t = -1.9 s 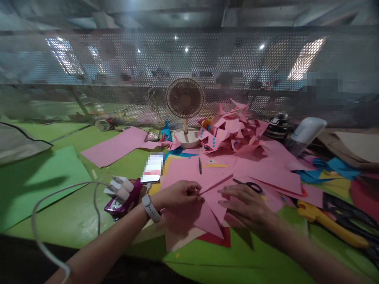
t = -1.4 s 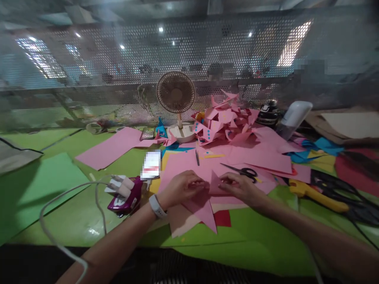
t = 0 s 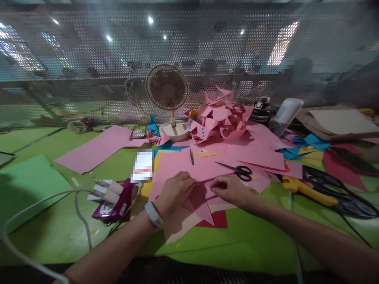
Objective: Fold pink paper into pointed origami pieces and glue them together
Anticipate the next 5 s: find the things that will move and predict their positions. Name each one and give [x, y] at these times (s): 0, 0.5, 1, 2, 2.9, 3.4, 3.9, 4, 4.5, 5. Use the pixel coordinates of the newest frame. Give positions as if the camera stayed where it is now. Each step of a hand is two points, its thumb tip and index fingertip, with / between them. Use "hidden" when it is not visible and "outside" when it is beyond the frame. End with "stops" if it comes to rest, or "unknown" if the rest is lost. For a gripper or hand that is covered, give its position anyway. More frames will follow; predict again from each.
folded pink origami paper: [200, 192] [199, 192] [201, 193] [206, 194] [207, 193] [209, 192] [210, 193] [210, 193] [205, 192] [196, 182]
left hand: [195, 184]/[197, 185] [196, 188]/[199, 188] [195, 193]/[194, 196] [206, 212]/[204, 211] [209, 214]/[204, 208] [209, 214]/[205, 209] [214, 197]/[201, 212] [215, 198]/[201, 211] [200, 182]/[188, 195] [183, 174]/[183, 176]
right hand: [214, 190]/[211, 191] [213, 188]/[210, 182] [214, 186]/[209, 181] [213, 188]/[208, 180] [217, 198]/[220, 196] [221, 196]/[227, 194] [214, 199]/[226, 197] [214, 199]/[226, 197] [212, 194]/[224, 194] [209, 173]/[213, 176]

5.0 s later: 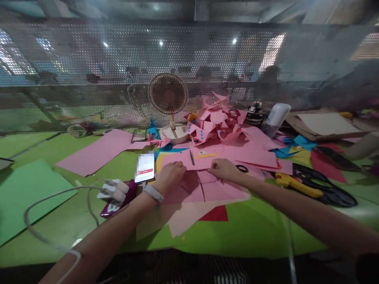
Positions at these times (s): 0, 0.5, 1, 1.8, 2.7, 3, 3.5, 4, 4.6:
folded pink origami paper: [198, 181] [192, 183] [191, 179] [190, 181] [195, 178] [197, 178] stops
left hand: [185, 173]/[185, 176] [184, 176]/[184, 179] [181, 176]/[183, 179] [188, 180]/[189, 181] [194, 202]/[198, 186] [200, 210]/[199, 185] [198, 209]/[201, 183] stops
right hand: [209, 172]/[213, 174] [204, 187]/[199, 182] [196, 187]/[196, 175] [196, 181]/[195, 180] [199, 176]/[198, 171] [207, 181]/[204, 177] [216, 186]/[206, 184] [215, 187]/[206, 183] [208, 195]/[202, 182]

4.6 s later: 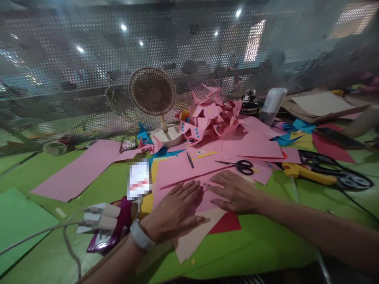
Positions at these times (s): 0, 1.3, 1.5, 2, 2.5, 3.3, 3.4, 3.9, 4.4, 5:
folded pink origami paper: [202, 183] [201, 185] [201, 185] [201, 187] [198, 189] [196, 191] [196, 191] [197, 187] [196, 193] [202, 201]
left hand: [204, 222]/[205, 187] [207, 231]/[206, 189] unknown
right hand: [215, 203]/[206, 187] [205, 194]/[213, 194] [205, 194]/[212, 193] [207, 193]/[213, 193] [208, 194]/[214, 195] [207, 195]/[214, 195] [208, 195]/[214, 195] [214, 192]/[210, 186] [220, 192]/[207, 191] [215, 185]/[211, 186]

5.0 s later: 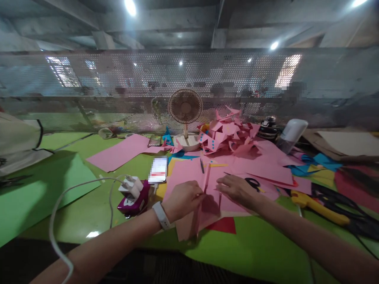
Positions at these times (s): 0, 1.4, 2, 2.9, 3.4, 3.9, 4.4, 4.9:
folded pink origami paper: [207, 198] [209, 193] stops
left hand: [206, 195]/[202, 198] [214, 211]/[215, 187] [219, 209]/[216, 186] [221, 211]/[214, 192] [219, 213]/[213, 191] [218, 216]/[212, 192] [212, 182]/[202, 185] [211, 187]/[203, 185]
right hand: [221, 189]/[216, 189] [217, 180]/[217, 183] [216, 181]/[220, 183] [216, 180]/[216, 179] [217, 185]/[214, 177] [218, 183]/[215, 178] stops

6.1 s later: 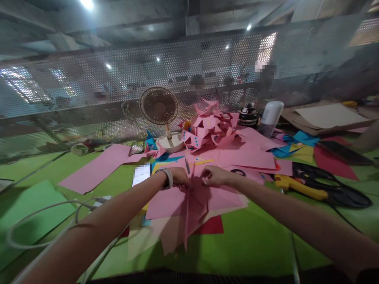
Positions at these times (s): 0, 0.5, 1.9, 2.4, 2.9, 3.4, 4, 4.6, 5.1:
left hand: [193, 190]/[186, 190] [195, 190]/[188, 197] [191, 203]/[194, 197] [194, 204]/[196, 197] stops
right hand: [206, 185]/[202, 179] [204, 180]/[204, 178] [209, 195]/[204, 195] [203, 194]/[204, 190] [205, 196]/[201, 194] [211, 196]/[204, 196] stops

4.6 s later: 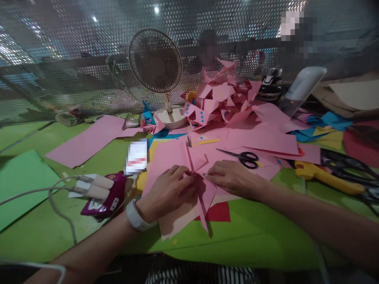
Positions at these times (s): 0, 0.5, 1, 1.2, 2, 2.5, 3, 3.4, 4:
left hand: [196, 188]/[197, 182] [197, 188]/[197, 183] [199, 192]/[198, 179] [202, 194]/[196, 183] [205, 196]/[196, 183] [205, 197]/[192, 185] stops
right hand: [215, 179]/[208, 182] [216, 181]/[208, 181] [214, 187]/[209, 183] [215, 188]/[209, 183] [220, 178]/[216, 178] [201, 175]/[216, 183] [204, 177]/[215, 181] [211, 177]/[222, 181] [213, 177]/[226, 181]

